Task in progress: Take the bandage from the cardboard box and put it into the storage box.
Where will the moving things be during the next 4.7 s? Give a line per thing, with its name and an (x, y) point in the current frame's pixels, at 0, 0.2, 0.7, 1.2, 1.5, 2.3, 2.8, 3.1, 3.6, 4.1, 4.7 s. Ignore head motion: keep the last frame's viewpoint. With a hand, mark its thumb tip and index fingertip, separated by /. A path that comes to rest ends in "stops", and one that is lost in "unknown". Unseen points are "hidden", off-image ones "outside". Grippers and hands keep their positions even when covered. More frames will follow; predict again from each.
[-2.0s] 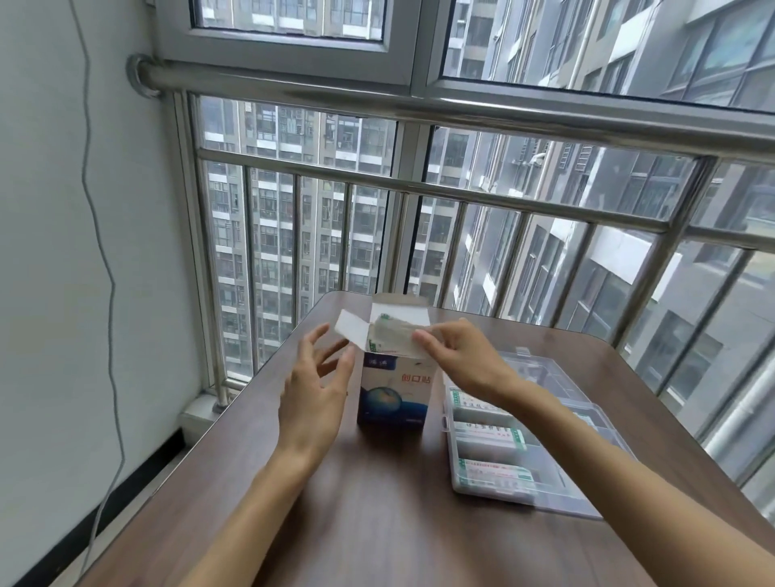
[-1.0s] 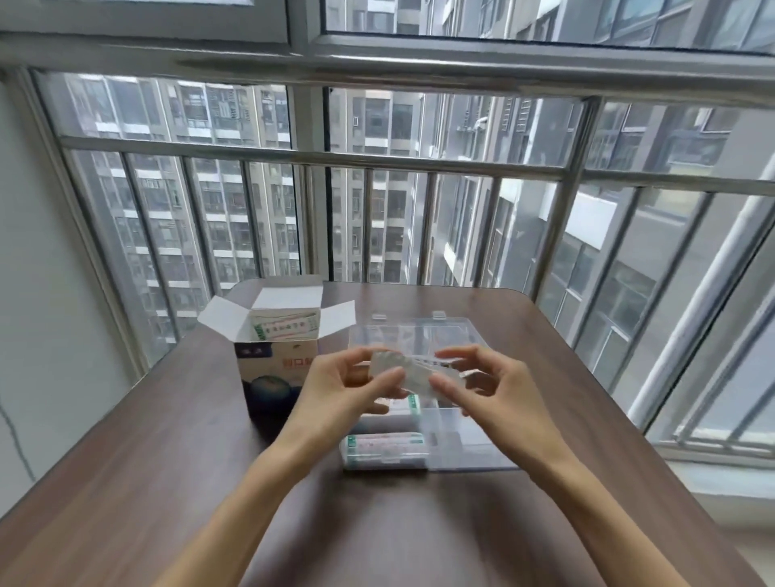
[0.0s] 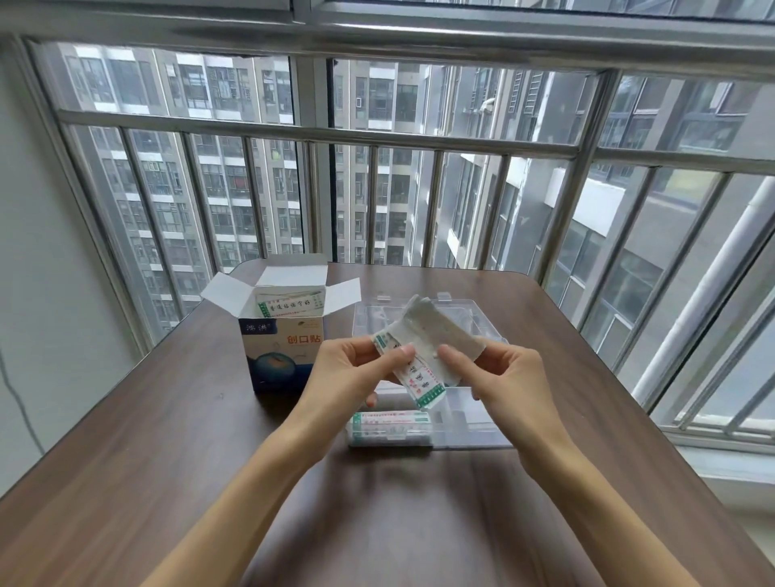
bunch of white and green wrapped bandages: (424, 346) (435, 345) (404, 344) (385, 342) (394, 350) (430, 349) (452, 351) (447, 350) (448, 342) (468, 327) (472, 357)
left hand: (412, 348)/(420, 353) (411, 344)/(422, 344) (378, 328)/(416, 333) (384, 315)/(410, 322) (391, 321)/(416, 324) (401, 288)/(456, 325) (428, 333)/(442, 351) (415, 332)/(437, 347) (431, 317)/(452, 340) (440, 270)/(459, 305) (463, 331)/(462, 336)
right hand: (440, 346)/(432, 343) (457, 329)/(450, 319) (435, 364)/(416, 343) (426, 380)/(394, 352) (440, 327)/(443, 326) (423, 357)/(410, 347) (461, 348)/(454, 347) (495, 315)/(482, 315) (447, 347)/(435, 318) (486, 325)/(475, 320) (491, 341)/(483, 332)

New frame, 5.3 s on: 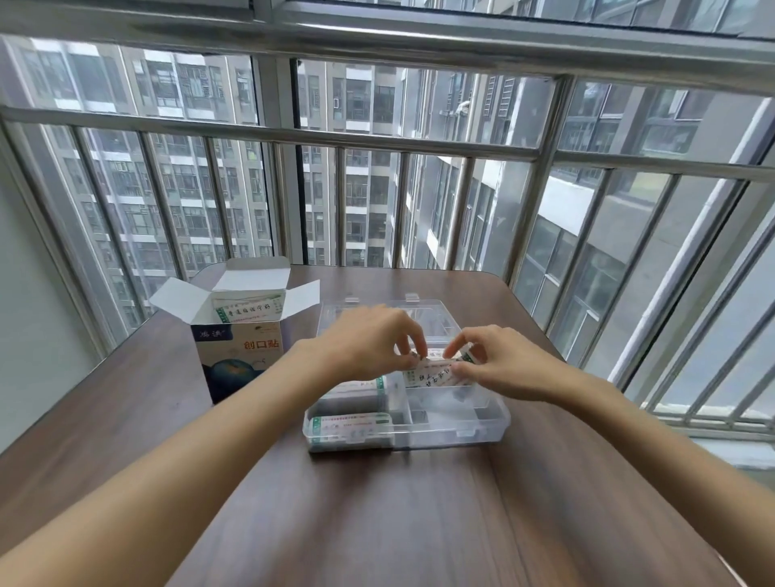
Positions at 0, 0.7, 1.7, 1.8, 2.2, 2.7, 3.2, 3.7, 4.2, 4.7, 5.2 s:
blue and cream cardboard bandage box: (241, 355) (241, 355) (241, 355) (241, 355) (241, 355) (241, 355) (241, 355) (241, 355) (232, 359) (233, 364) (226, 368)
bunch of white and green wrapped bandages: (434, 370) (437, 374) (439, 392) (441, 391) (444, 396) (444, 395) (442, 397) (440, 400) hidden hidden hidden
left hand: (422, 356)/(430, 352) (446, 377)/(420, 374) (424, 392)/(407, 388) (430, 388)/(419, 385) (440, 404)/(427, 389) (430, 397)/(422, 390) (429, 396)/(419, 390) (341, 288)/(341, 293) (178, 322)/(152, 297) (179, 330)/(213, 341) (194, 326)/(217, 339)
right hand: (444, 363)/(442, 355) (445, 379)/(437, 378) (453, 380)/(452, 377) (454, 383)/(455, 381) (451, 384)/(453, 380) (470, 381)/(484, 383) (456, 383)/(459, 374) (425, 346)/(430, 350) (247, 342)/(267, 356) (254, 341)/(255, 350) (236, 374)/(259, 354)

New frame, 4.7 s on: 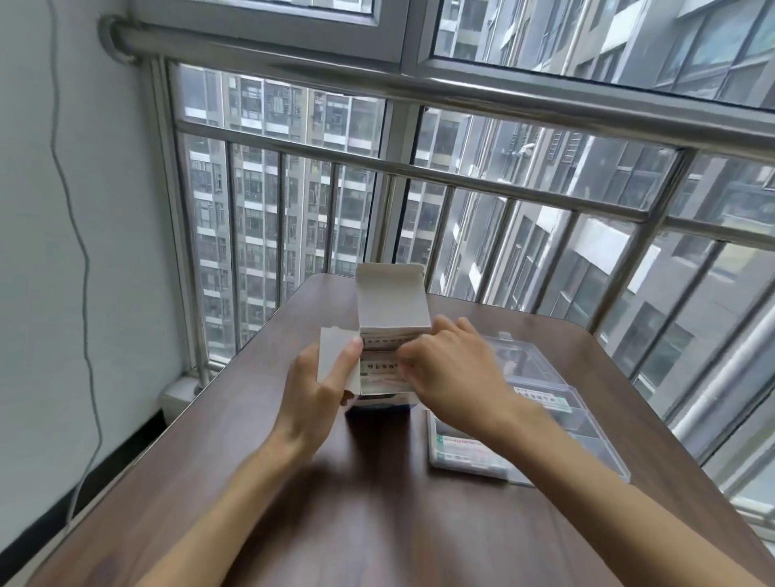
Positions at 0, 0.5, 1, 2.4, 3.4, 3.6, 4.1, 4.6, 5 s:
bunch of white and green wrapped bandages: hidden (383, 376) (392, 331) (443, 289) (546, 376) (538, 384) (529, 384) (559, 431) (560, 431)
left hand: (357, 337)/(367, 349) (364, 335)/(373, 349) (343, 335)/(350, 338) (429, 283)/(412, 282) (519, 382)/(546, 390) (507, 389)/(547, 393) (528, 392)/(543, 388) (575, 426)/(581, 439) (561, 425)/(586, 427)
right hand: (403, 356)/(398, 364) (379, 381)/(394, 367) (395, 335)/(392, 329) (438, 291)/(426, 300) (553, 371)/(539, 365) (540, 379)/(530, 380) (553, 366)/(553, 342) (580, 364)/(534, 366) (577, 387)/(551, 392)

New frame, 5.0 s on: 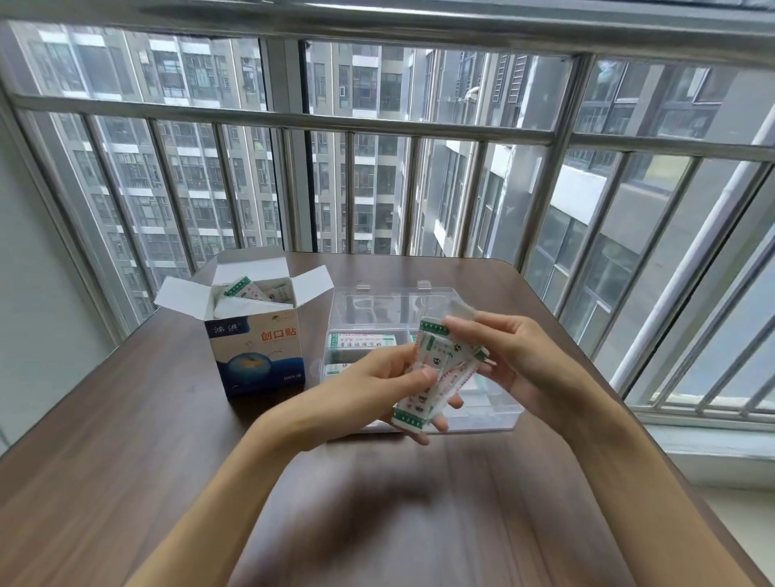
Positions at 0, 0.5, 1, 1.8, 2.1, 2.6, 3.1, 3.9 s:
bunch of white and green wrapped bandages: (437, 374) (390, 339) (423, 366) (472, 327) (454, 343) (444, 367) (452, 381) (452, 381)
left hand: (439, 368)/(464, 365) (386, 318)/(423, 331) (431, 372)/(439, 373) (445, 315)/(464, 315) (440, 327)/(446, 324) (442, 356)/(439, 353) (447, 385)/(443, 374) (449, 376)/(431, 369)
right hand: (447, 325)/(428, 335) (431, 345)/(391, 329) (428, 323)/(419, 336) (470, 297)/(464, 317) (459, 336)/(445, 328) (451, 365)/(444, 365) (468, 370)/(448, 373) (481, 364)/(488, 368)

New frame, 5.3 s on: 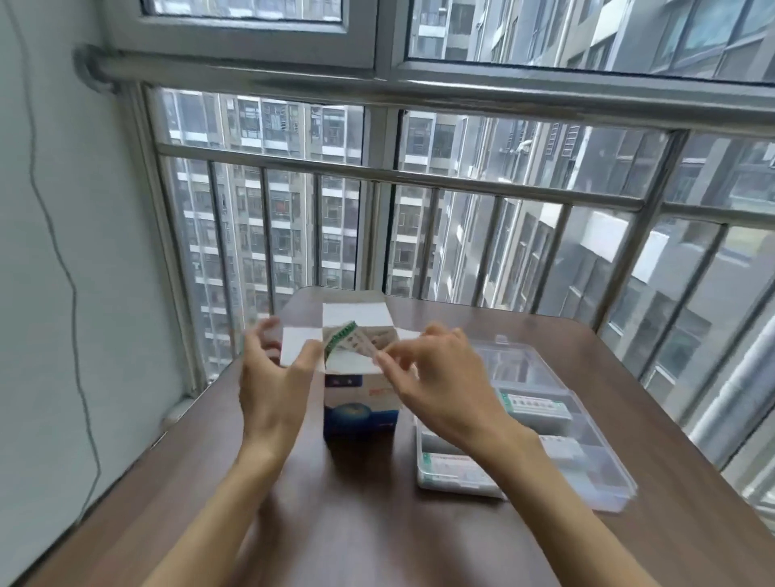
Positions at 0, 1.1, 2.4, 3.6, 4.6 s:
bunch of white and green wrapped bandages: (355, 343) (388, 330) (532, 395) (541, 415) (541, 429)
left hand: (321, 336)/(293, 316) (318, 330)/(292, 311) (511, 378)/(521, 375) (519, 346)/(532, 381) (528, 412)/(530, 416)
right hand: (372, 351)/(368, 355) (395, 339)/(390, 325) (561, 377)/(552, 367) (529, 399)/(521, 380) (548, 432)/(543, 433)

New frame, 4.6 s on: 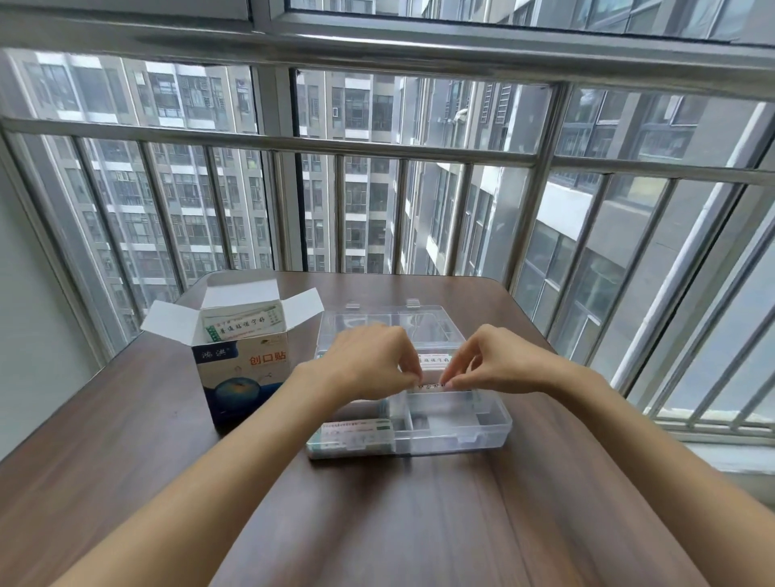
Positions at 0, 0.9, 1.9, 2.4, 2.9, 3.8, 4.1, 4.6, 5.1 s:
blue and cream cardboard bandage box: (243, 373) (243, 373) (243, 373) (243, 373) (240, 355) (222, 376) (223, 368) stops
bunch of white and green wrapped bandages: (430, 384) (443, 393) (438, 399) (417, 399) (386, 398) (386, 398) (386, 398) hidden hidden
bunch of white and green wrapped bandages: hidden hidden hidden hidden (238, 356) (208, 345) (219, 315) (262, 265) (377, 306)
left hand: (420, 369)/(426, 373) (419, 379)/(426, 383) (413, 375)/(417, 382) (190, 305)/(152, 269) (181, 318)/(207, 327) (161, 309)/(189, 325) (163, 334)/(161, 342) (121, 280)/(131, 292) (389, 319)/(399, 344)
right hand: (439, 386)/(436, 387) (475, 392)/(492, 387) (453, 384)/(471, 376) (270, 338)/(265, 286) (272, 377)/(265, 374) (219, 343)/(236, 354) (230, 315)/(222, 316) (261, 268)/(249, 268) (380, 298)/(366, 307)

